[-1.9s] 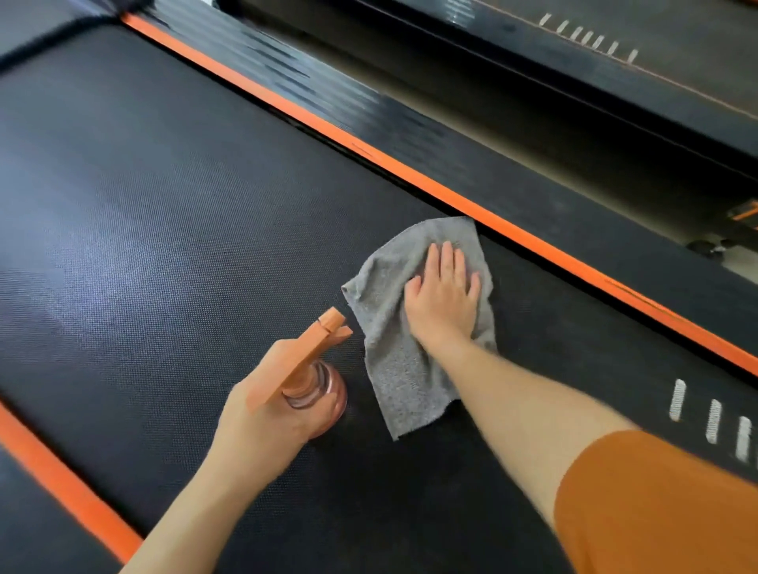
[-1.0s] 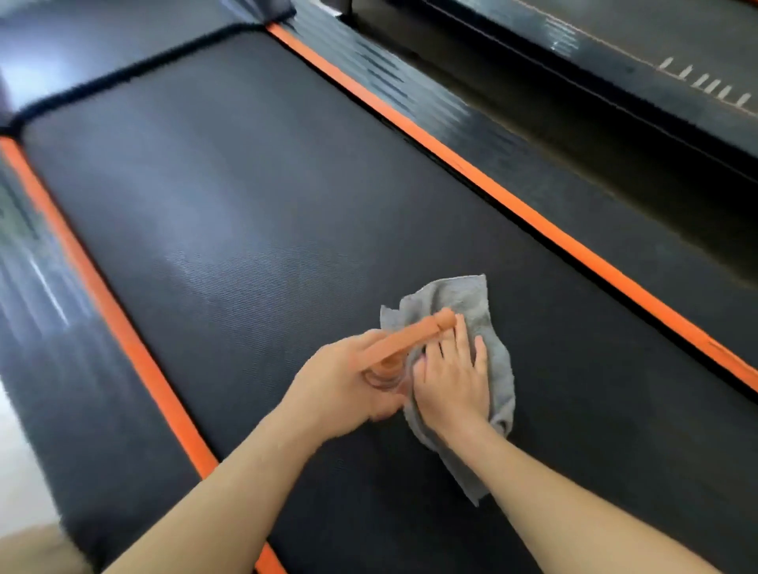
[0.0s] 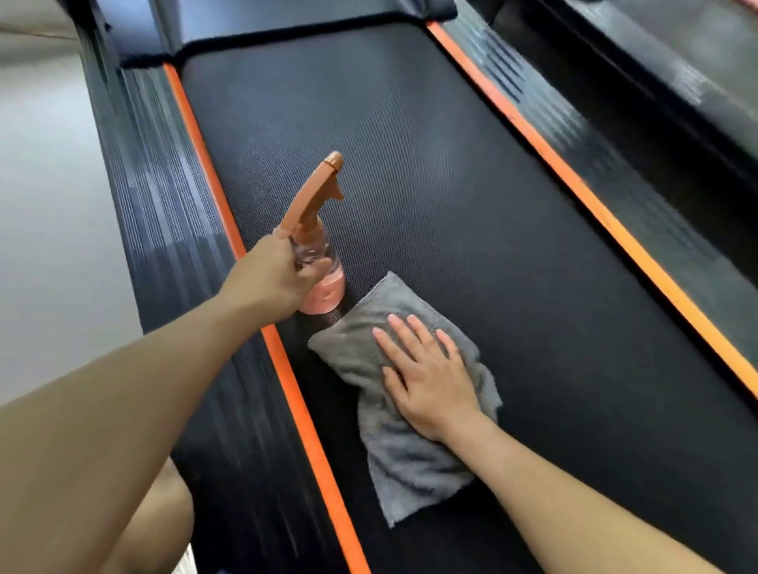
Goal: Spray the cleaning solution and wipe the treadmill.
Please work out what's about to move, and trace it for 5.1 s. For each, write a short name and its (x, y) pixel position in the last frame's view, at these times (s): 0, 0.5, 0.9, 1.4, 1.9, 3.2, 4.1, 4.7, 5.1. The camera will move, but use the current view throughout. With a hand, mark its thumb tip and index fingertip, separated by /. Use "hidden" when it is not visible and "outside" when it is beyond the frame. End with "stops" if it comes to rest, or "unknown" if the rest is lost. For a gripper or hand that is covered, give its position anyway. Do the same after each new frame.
pink spray bottle with orange trigger: (314, 245) (340, 284) (381, 315) (414, 358) (407, 354) (410, 366) (409, 381) stops
grey cleaning cloth: (409, 396) (384, 429) (552, 437) (512, 481) (464, 465) (508, 495) outside outside outside
left hand: (327, 258)/(311, 251) (355, 291)/(379, 221) (393, 308)/(422, 252) (432, 391)/(422, 328) (417, 379)/(414, 325) (412, 412)/(422, 357) outside outside/(457, 549) outside/(507, 571)
right hand: (388, 368)/(381, 332) (346, 429)/(344, 391) (555, 402)/(576, 374) (511, 450)/(519, 408) (423, 439)/(432, 402) (516, 467)/(519, 419) outside/(532, 548) outside/(567, 522) outside/(516, 535)

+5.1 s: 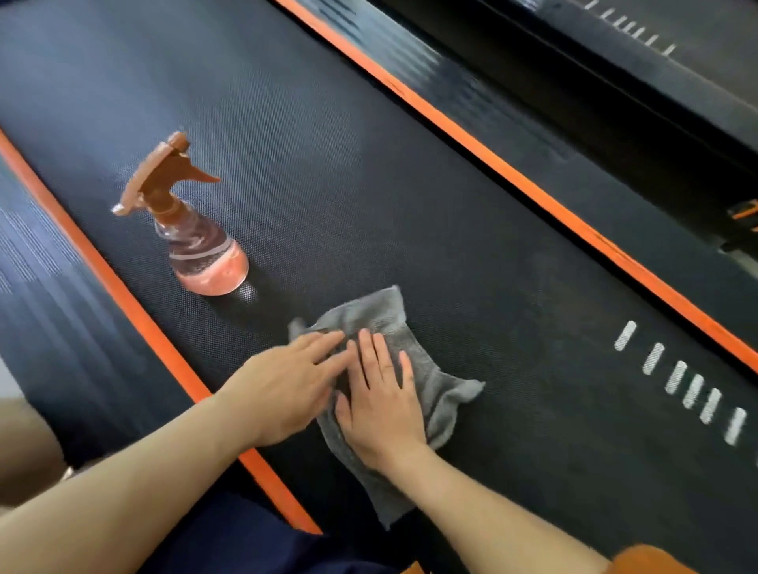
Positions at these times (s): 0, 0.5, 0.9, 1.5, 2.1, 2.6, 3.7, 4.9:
pink spray bottle with orange trigger: (193, 234) (193, 234) (193, 234) (193, 234) (193, 234) (193, 234) (193, 234) (269, 318)
grey cleaning cloth: (381, 391) (480, 348) (479, 364) (530, 283) (412, 260) (544, 339) (330, 359) (401, 311)
left hand: (324, 390)/(336, 366) (327, 368)/(350, 337) (358, 379)/(386, 345) (479, 336)/(511, 296) (355, 340)/(368, 294) (373, 412)/(403, 355) (223, 304)/(194, 283) (319, 270)/(324, 264)
right hand: (344, 395)/(361, 352) (441, 330)/(463, 302) (479, 337)/(487, 297) (522, 249)/(544, 223) (375, 241)/(381, 212) (541, 325)/(567, 308) (322, 322)/(318, 290) (255, 266)/(325, 195)

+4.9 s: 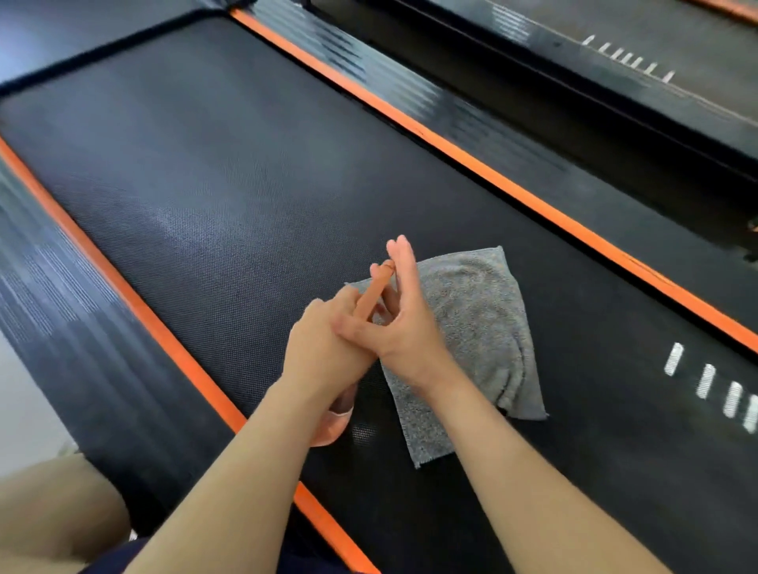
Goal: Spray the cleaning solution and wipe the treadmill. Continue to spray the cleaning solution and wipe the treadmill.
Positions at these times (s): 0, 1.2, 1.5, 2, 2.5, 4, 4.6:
pink spray bottle with orange trigger: (346, 373) (620, 544) (689, 572) outside (674, 550) (330, 311) (365, 321)
grey cleaning cloth: (462, 343) (462, 343) (462, 343) (462, 343) (462, 343) (477, 356) (458, 434)
left hand: (382, 318)/(382, 310) (370, 389)/(377, 367) (368, 392)/(377, 374) (363, 396)/(376, 378) (379, 420)/(393, 405) (361, 318)/(337, 302) (378, 360)/(355, 360)
right hand: (327, 321)/(380, 244) (567, 403)/(555, 429) (619, 420)/(601, 430) (689, 453)/(679, 487) (681, 417)/(662, 443) (470, 363)/(468, 325) (415, 436)/(411, 392)

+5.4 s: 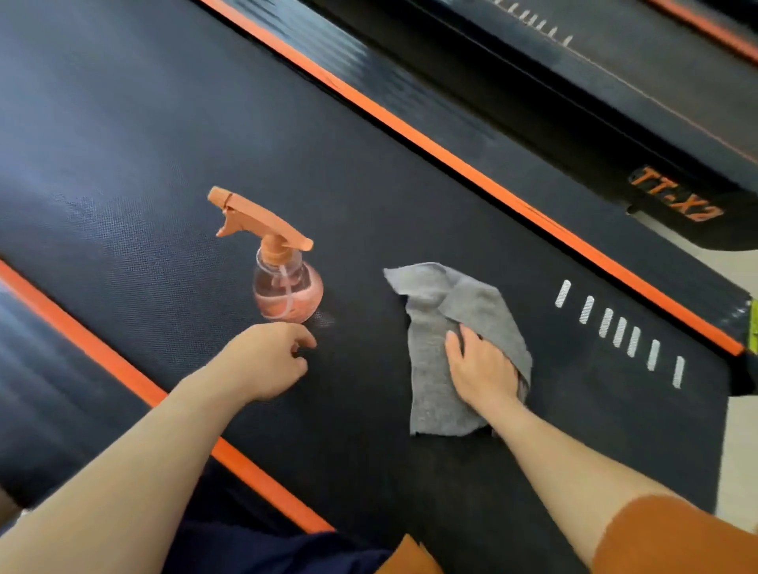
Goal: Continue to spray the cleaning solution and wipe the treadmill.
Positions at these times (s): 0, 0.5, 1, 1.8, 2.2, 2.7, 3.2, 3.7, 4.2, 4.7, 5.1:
pink spray bottle with orange trigger: (282, 266) (282, 266) (282, 266) (282, 266) (282, 266) (282, 266) (282, 266) (282, 266) (252, 269) (209, 265) (235, 281)
grey cleaning cloth: (462, 346) (434, 353) (439, 355) (389, 450) (517, 416) (534, 300) (472, 356) (442, 305) (366, 363) (282, 357) (416, 292)
left hand: (301, 356)/(317, 337) (344, 419)/(371, 371) (397, 358)/(395, 364) (369, 430)/(369, 388) (416, 422)/(432, 373) (453, 383)/(472, 333) (455, 334)/(465, 302) (342, 351)/(340, 332) (275, 256)/(251, 256) (218, 255)/(194, 249) (248, 281)/(229, 274)
right hand: (451, 333)/(459, 325) (397, 359)/(407, 325) (401, 359)/(411, 329) (394, 472)/(373, 434) (452, 421)/(459, 379) (515, 281)/(516, 253) (402, 391)/(405, 349) (407, 302)/(402, 273) (317, 390)/(303, 361) (222, 395)/(207, 366) (388, 293)/(397, 262)

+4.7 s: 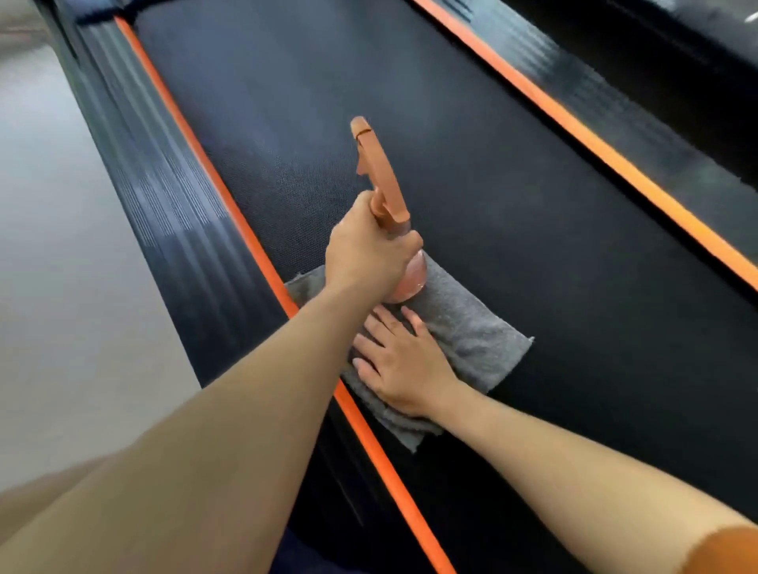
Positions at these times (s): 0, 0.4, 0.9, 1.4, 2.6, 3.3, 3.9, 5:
pink spray bottle with orange trigger: (394, 237) (409, 258) (404, 258) (393, 262) stops
grey cleaning cloth: (420, 343) (576, 324) (545, 361) (645, 426) (539, 440) (635, 440) (635, 466) outside
left hand: (408, 229)/(391, 218) (424, 260)/(410, 249) (418, 278)/(374, 300) (443, 402)/(467, 357) (487, 420)/(517, 391) (466, 384)/(498, 365) (577, 473)/(585, 458) outside/(612, 572)
right hand: (358, 359)/(350, 328) (541, 316)/(558, 287) (521, 355)/(521, 321) (613, 411)/(618, 370) (482, 467)/(469, 420) (592, 433)/(598, 390) (590, 455)/(595, 403) outside/(710, 537)

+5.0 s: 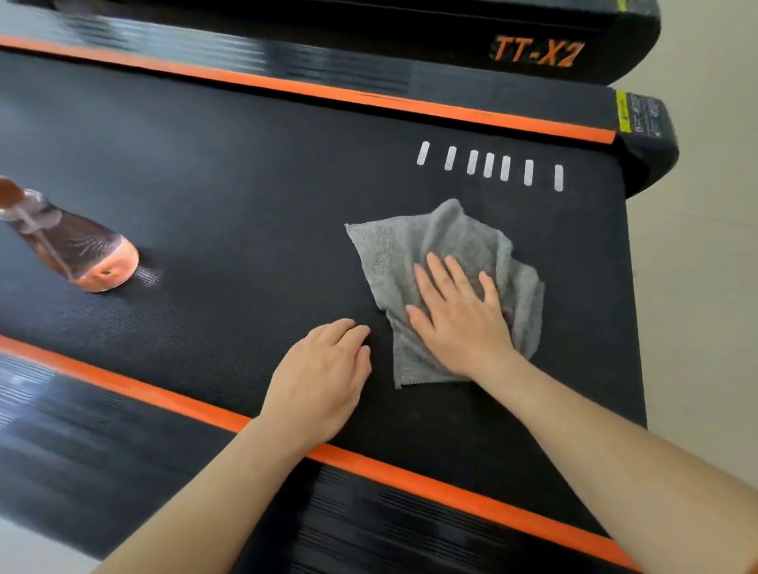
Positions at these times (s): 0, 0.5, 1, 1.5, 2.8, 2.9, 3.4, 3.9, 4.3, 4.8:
grey cleaning cloth: (450, 293) (428, 290) (425, 278) (433, 276) (488, 214) (483, 193) (565, 192) (554, 201) (561, 227) (517, 315)
left hand: (372, 347)/(369, 328) (340, 329)/(344, 314) (400, 270)/(405, 250) (405, 280)/(403, 250) (467, 198)/(442, 189) (466, 172)/(439, 164) (562, 171)/(543, 156) (557, 183)/(527, 171) (562, 232)/(547, 209) (511, 358)/(470, 325)
right hand: (413, 301)/(420, 262) (393, 271)/(403, 249) (404, 268)/(407, 239) (408, 269)/(403, 242) (473, 200)/(461, 182) (470, 172)/(459, 154) (559, 182)/(565, 157) (554, 194)/(544, 173) (562, 239)/(567, 212) (523, 338)/(488, 302)

